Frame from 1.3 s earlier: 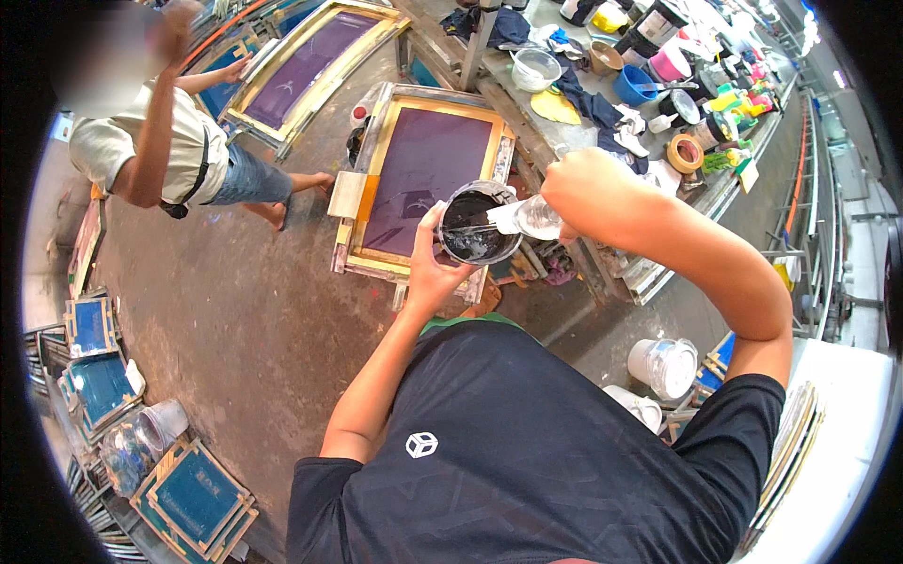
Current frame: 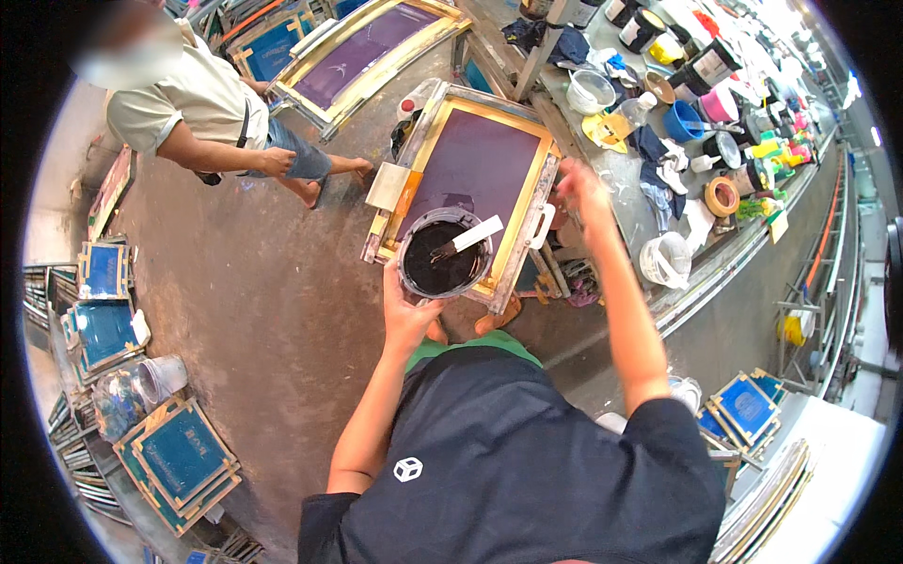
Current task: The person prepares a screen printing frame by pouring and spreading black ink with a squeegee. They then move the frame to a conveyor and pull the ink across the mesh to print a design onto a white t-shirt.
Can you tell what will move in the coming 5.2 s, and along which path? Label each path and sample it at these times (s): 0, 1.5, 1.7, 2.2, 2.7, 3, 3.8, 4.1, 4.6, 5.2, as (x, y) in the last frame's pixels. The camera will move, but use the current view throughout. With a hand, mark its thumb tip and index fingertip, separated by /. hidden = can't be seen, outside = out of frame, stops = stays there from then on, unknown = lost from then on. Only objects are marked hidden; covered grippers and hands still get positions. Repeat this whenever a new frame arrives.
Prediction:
tub of black ink: (443, 255) (440, 275) (442, 274) (447, 275) (452, 273) (462, 288) (463, 286) (459, 280) (454, 269) (440, 257)
white stirring spatula: (471, 237) (441, 286) (474, 272) (465, 293) (465, 256) (465, 293) (486, 264) (476, 263) (489, 278) (482, 268)
left hand: (458, 296)/(415, 244) (435, 315)/(409, 249) (437, 315)/(410, 250) (442, 315)/(416, 250) (444, 311)/(421, 245) (452, 324)/(438, 263) (450, 317)/(438, 257) (448, 311)/(434, 252) (449, 308)/(429, 245) (437, 296)/(418, 238)
right hand: (577, 173)/(574, 171) (470, 286)/(459, 276) (494, 273)/(486, 264) (482, 288)/(479, 280) (486, 267)/(481, 258) (490, 292)/(486, 284) (506, 279)/(503, 269) (501, 275)/(495, 265) (500, 286)/(497, 277) (487, 284)/(483, 271)

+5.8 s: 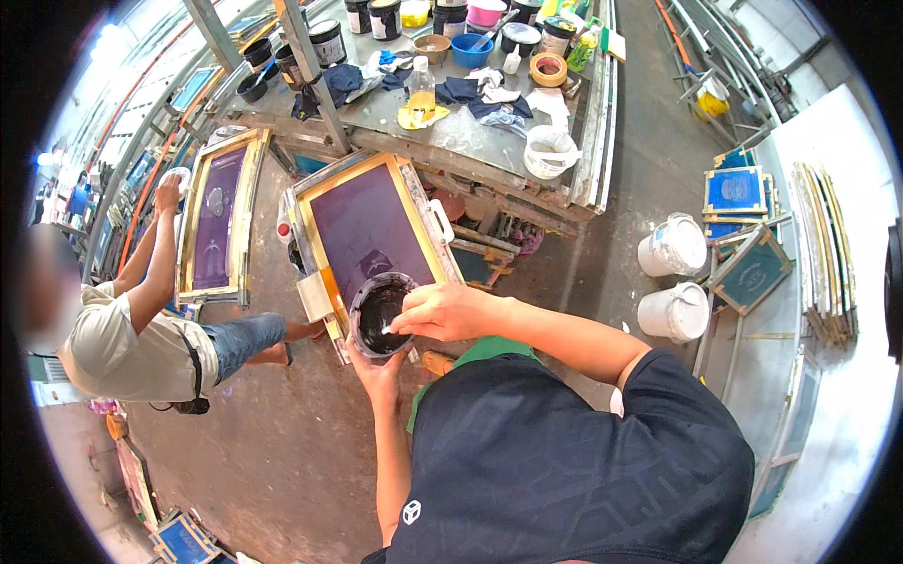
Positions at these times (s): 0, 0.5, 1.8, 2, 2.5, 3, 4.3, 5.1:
white stirring spatula: (391, 329) (412, 299) (398, 321) (410, 290) (390, 328) (407, 318) (412, 281) (402, 318)
right hand: (410, 328)/(398, 322) (422, 298)/(412, 295) (425, 321)/(411, 316) (429, 301)/(414, 297) (418, 327)/(404, 324) (419, 317)/(413, 314) (417, 273)/(414, 272) (415, 304)/(408, 302)

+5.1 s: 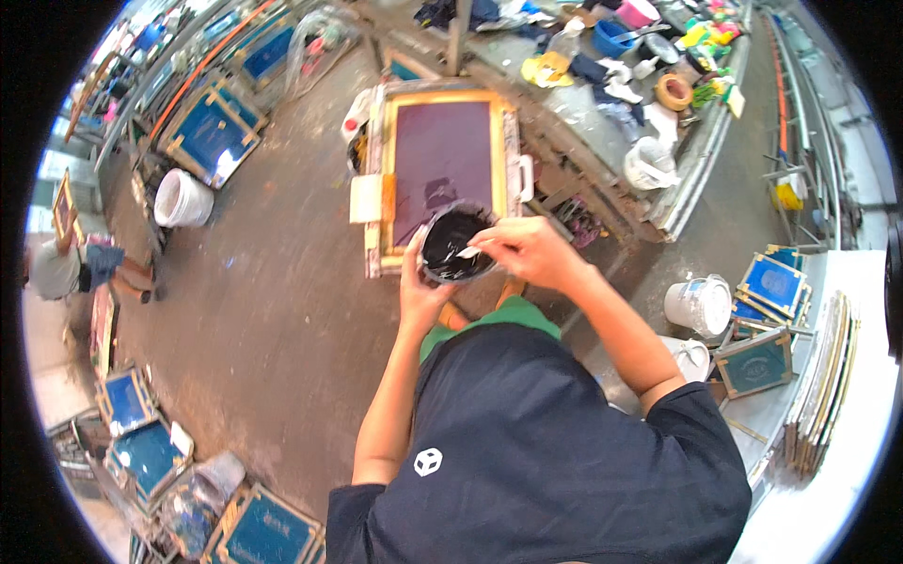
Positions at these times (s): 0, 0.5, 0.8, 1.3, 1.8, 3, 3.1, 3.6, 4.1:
white stirring spatula: (468, 252) (468, 221) (473, 243) (467, 214) (450, 246) (484, 255) (491, 240) (469, 224) (454, 264)
right hand: (488, 243)/(481, 239) (486, 228)/(476, 220) (485, 239)/(476, 232) (485, 235)/(477, 225) (481, 260)/(467, 251) (506, 253)/(497, 248) (512, 239)/(504, 233) (485, 237)/(476, 228) (468, 279)/(452, 268)

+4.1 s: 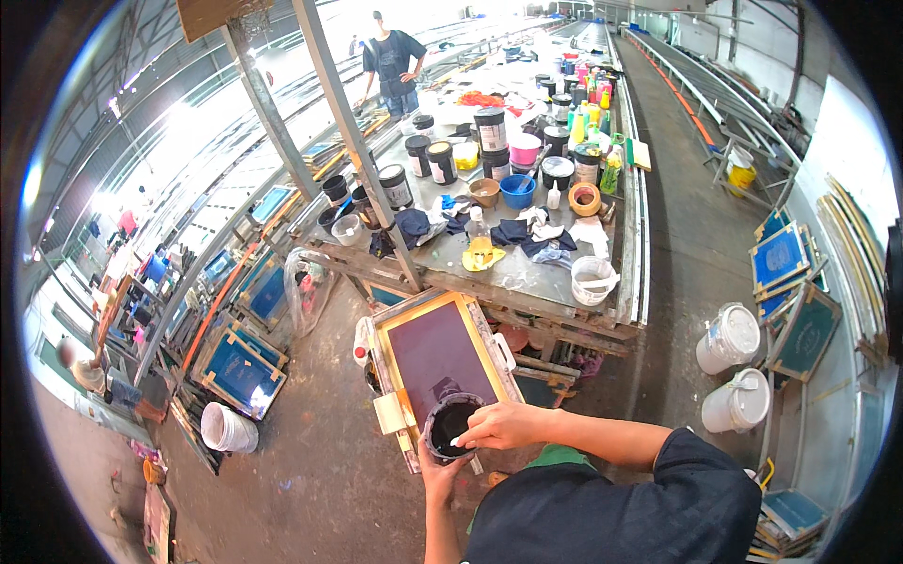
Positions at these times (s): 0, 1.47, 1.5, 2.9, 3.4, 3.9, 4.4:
white stirring spatula: (459, 443) (449, 427) (451, 434) (464, 404) (456, 391) (451, 407) (451, 402)
right hand: (473, 450)/(459, 446) (471, 428)/(459, 426) (475, 433)/(462, 431) (478, 401)/(470, 400) (467, 387)/(464, 385) (466, 402)/(460, 399) (469, 397)/(462, 395)

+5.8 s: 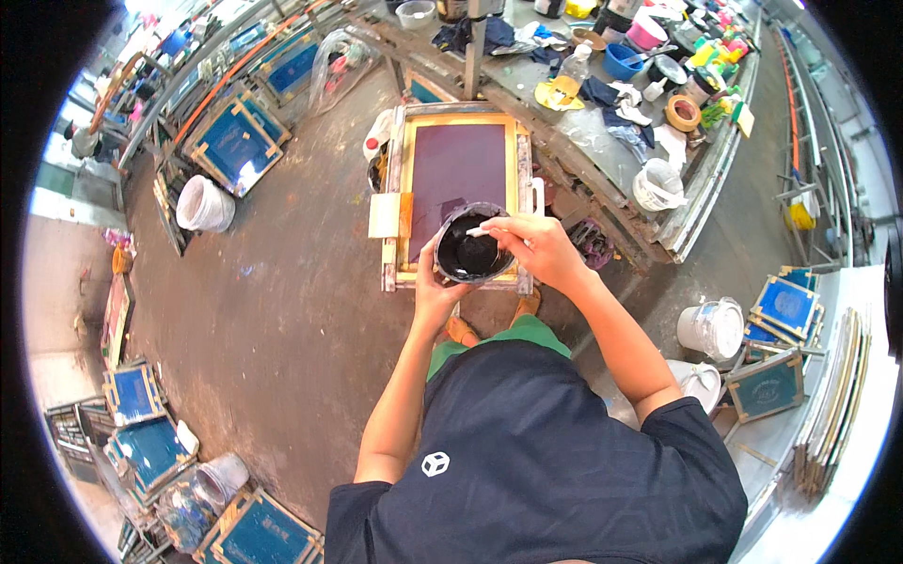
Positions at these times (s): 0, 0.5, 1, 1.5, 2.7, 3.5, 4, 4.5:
tub of black ink: (473, 244) (467, 240) (464, 239) (494, 241) (488, 222) (516, 209) (520, 197) (501, 187)
white stirring spatula: (477, 231) (501, 224) (499, 243) (503, 214) (474, 174) (538, 163) (541, 151) (518, 135)
clear plastic bottle: (570, 76) (570, 76) (570, 76) (570, 76) (553, 151) (578, 179) (582, 173) (604, 118)
left hand: (480, 282)/(444, 232) (476, 279)/(436, 230) (476, 277)/(436, 226) (494, 279)/(464, 222) (507, 254)/(464, 214) (531, 243)/(487, 202) (535, 231)/(493, 192) (517, 224)/(470, 184)
right hand: (501, 235)/(492, 227) (513, 234)/(506, 226) (520, 253)/(508, 239) (525, 227)/(514, 218) (581, 164)/(566, 129) (602, 169)/(596, 155) (613, 181)/(597, 151) (598, 129)/(603, 113)

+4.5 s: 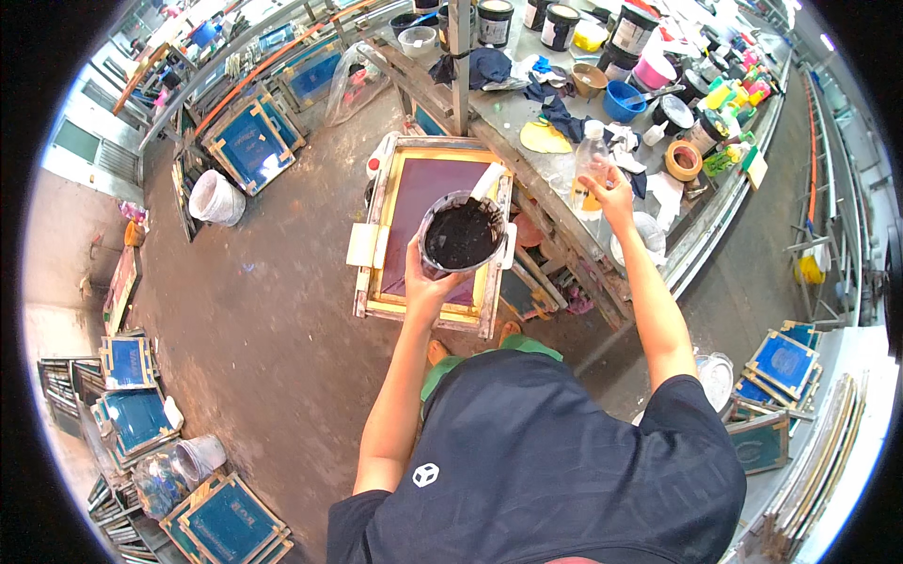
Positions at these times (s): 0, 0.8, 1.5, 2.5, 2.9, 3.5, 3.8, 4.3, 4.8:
tub of black ink: (461, 235) (454, 275) (440, 281) (434, 278) (429, 274) (428, 272) (429, 276) (437, 277) (432, 270)
white stirring spatula: (485, 183) (476, 242) (451, 292) (447, 255) (450, 252) (434, 276) (454, 275) (439, 271) (448, 251)
left hand: (471, 274)/(433, 228) (457, 313)/(426, 261) (440, 319)/(416, 267) (438, 307)/(416, 266) (434, 305)/(409, 265) (434, 304)/(411, 262) (435, 305)/(410, 264) (441, 306)/(414, 263) (436, 299)/(409, 258)
right hand: (582, 178)/(592, 160) (479, 234)/(479, 222) (463, 289)/(457, 283) (454, 260)/(453, 254) (453, 254)/(453, 249) (444, 267)/(440, 260) (454, 266)/(450, 259) (451, 269)/(448, 265) (459, 252)/(457, 247)

